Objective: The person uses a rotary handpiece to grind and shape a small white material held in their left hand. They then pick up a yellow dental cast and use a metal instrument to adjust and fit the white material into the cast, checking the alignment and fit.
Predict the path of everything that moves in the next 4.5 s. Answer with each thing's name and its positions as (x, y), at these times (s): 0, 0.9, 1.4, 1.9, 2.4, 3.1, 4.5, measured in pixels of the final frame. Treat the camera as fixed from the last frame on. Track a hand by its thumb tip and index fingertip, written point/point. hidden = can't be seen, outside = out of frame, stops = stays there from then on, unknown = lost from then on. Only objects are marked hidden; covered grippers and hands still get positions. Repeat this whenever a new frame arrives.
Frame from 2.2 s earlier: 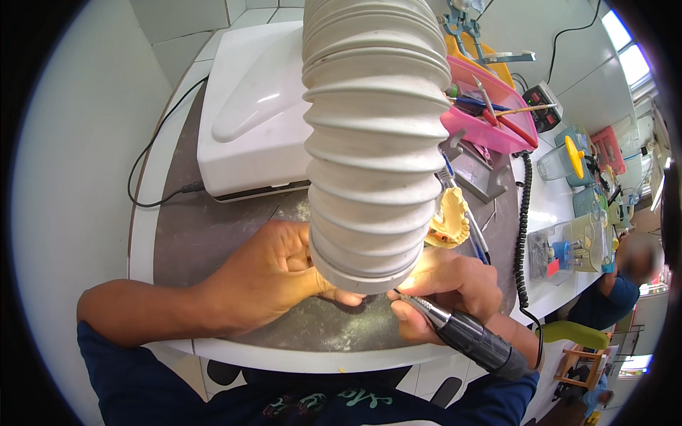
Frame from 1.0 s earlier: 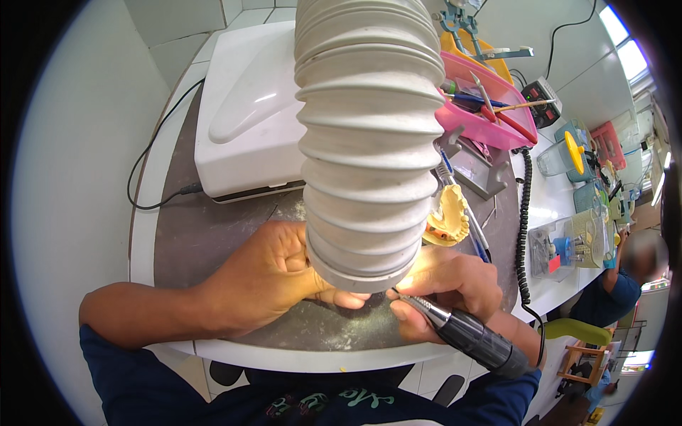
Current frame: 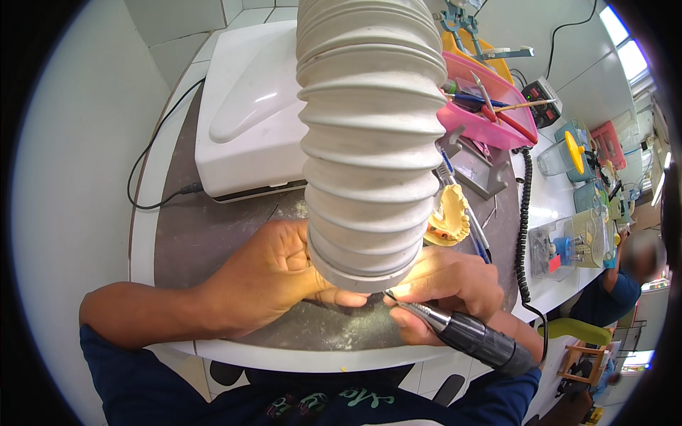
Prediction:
right hand: (389, 307)/(402, 285) (386, 306)/(401, 284) (387, 307)/(400, 286) (387, 312)/(402, 290) (387, 311)/(400, 290) (386, 314)/(402, 293) (392, 321)/(404, 302)

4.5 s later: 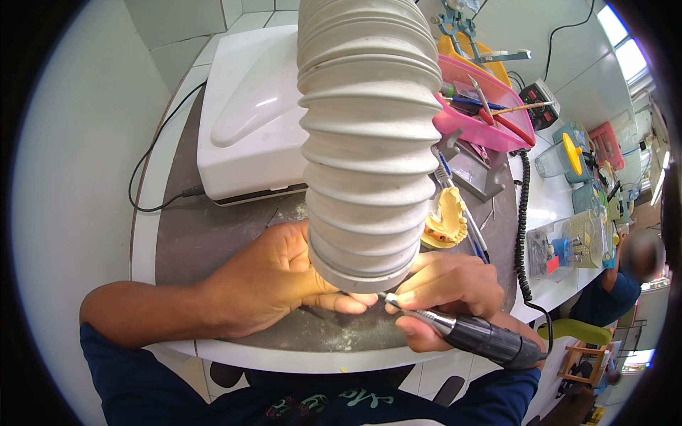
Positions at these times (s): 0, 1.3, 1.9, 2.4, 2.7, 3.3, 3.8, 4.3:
left hand: (365, 278)/(373, 245) (364, 272)/(373, 233) (359, 275)/(378, 241) (358, 276)/(377, 242) (356, 276)/(376, 240) (356, 278)/(378, 244) (354, 277)/(374, 248) (353, 286)/(371, 256)
right hand: (391, 321)/(403, 302) (387, 313)/(402, 292) stops

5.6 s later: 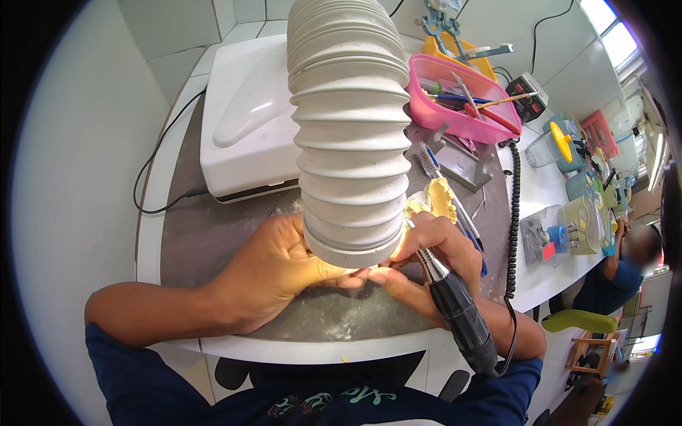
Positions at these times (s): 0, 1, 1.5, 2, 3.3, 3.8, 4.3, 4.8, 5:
black rotary handpiece: (456, 307) (458, 303) (464, 328) (455, 323) (470, 315) (551, 256) (514, 213) (506, 204) (507, 205)
left hand: (361, 267)/(371, 248) (361, 276)/(373, 255) (361, 289)/(371, 262) (355, 276)/(370, 252) (359, 278)/(368, 246) (357, 269)/(366, 257) (360, 284)/(370, 249) (359, 297)/(372, 259) (357, 298)/(372, 256)
right hand: (375, 275)/(399, 252) (378, 271)/(393, 249) (390, 300)/(409, 284) (381, 301)/(394, 282) (400, 292)/(411, 268) (518, 237)/(500, 252) (509, 232)/(515, 207) (497, 226)/(517, 201) (503, 227)/(524, 207)

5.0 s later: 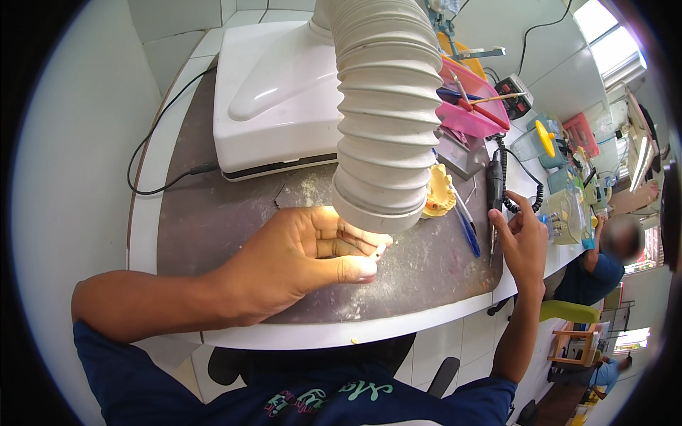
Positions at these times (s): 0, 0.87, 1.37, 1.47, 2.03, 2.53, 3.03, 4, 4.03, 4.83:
black rotary handpiece: (496, 193) (495, 192) (549, 224) (535, 248) (462, 303) (451, 309) stops
left hand: (371, 273)/(380, 233) (372, 270)/(379, 234) (359, 241)/(362, 225) (357, 244)/(360, 220) (363, 252)/(369, 224) (368, 247)/(365, 231) (368, 247)/(367, 229) (365, 248)/(363, 230) (364, 248)/(363, 230) (364, 251)/(366, 225)
right hand: (492, 213)/(511, 196) (492, 213)/(509, 231) (534, 222)/(516, 226) (512, 237)/(497, 230) (383, 276)/(405, 256) (378, 279)/(402, 257) (377, 279)/(396, 260) stops

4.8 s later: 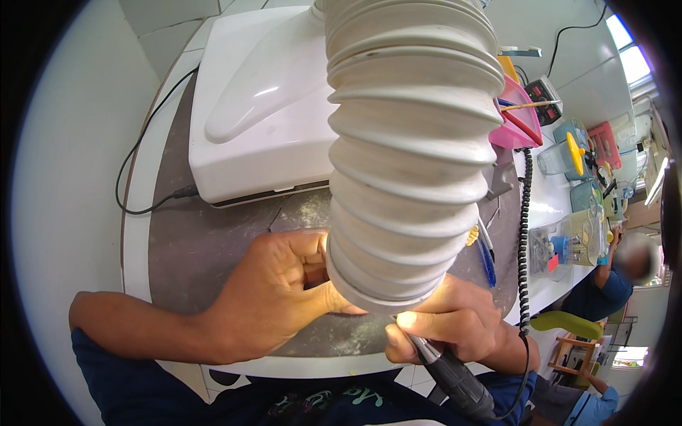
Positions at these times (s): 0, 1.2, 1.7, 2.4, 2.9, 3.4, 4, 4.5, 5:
black rotary handpiece: (452, 376) (454, 373) (479, 353) (480, 349) (480, 349) (481, 347) (481, 342) stops
right hand: (379, 330)/(402, 312) (384, 327)/(401, 310) (399, 323)/(416, 304) (396, 324)/(416, 304) (395, 321)/(416, 301) stops

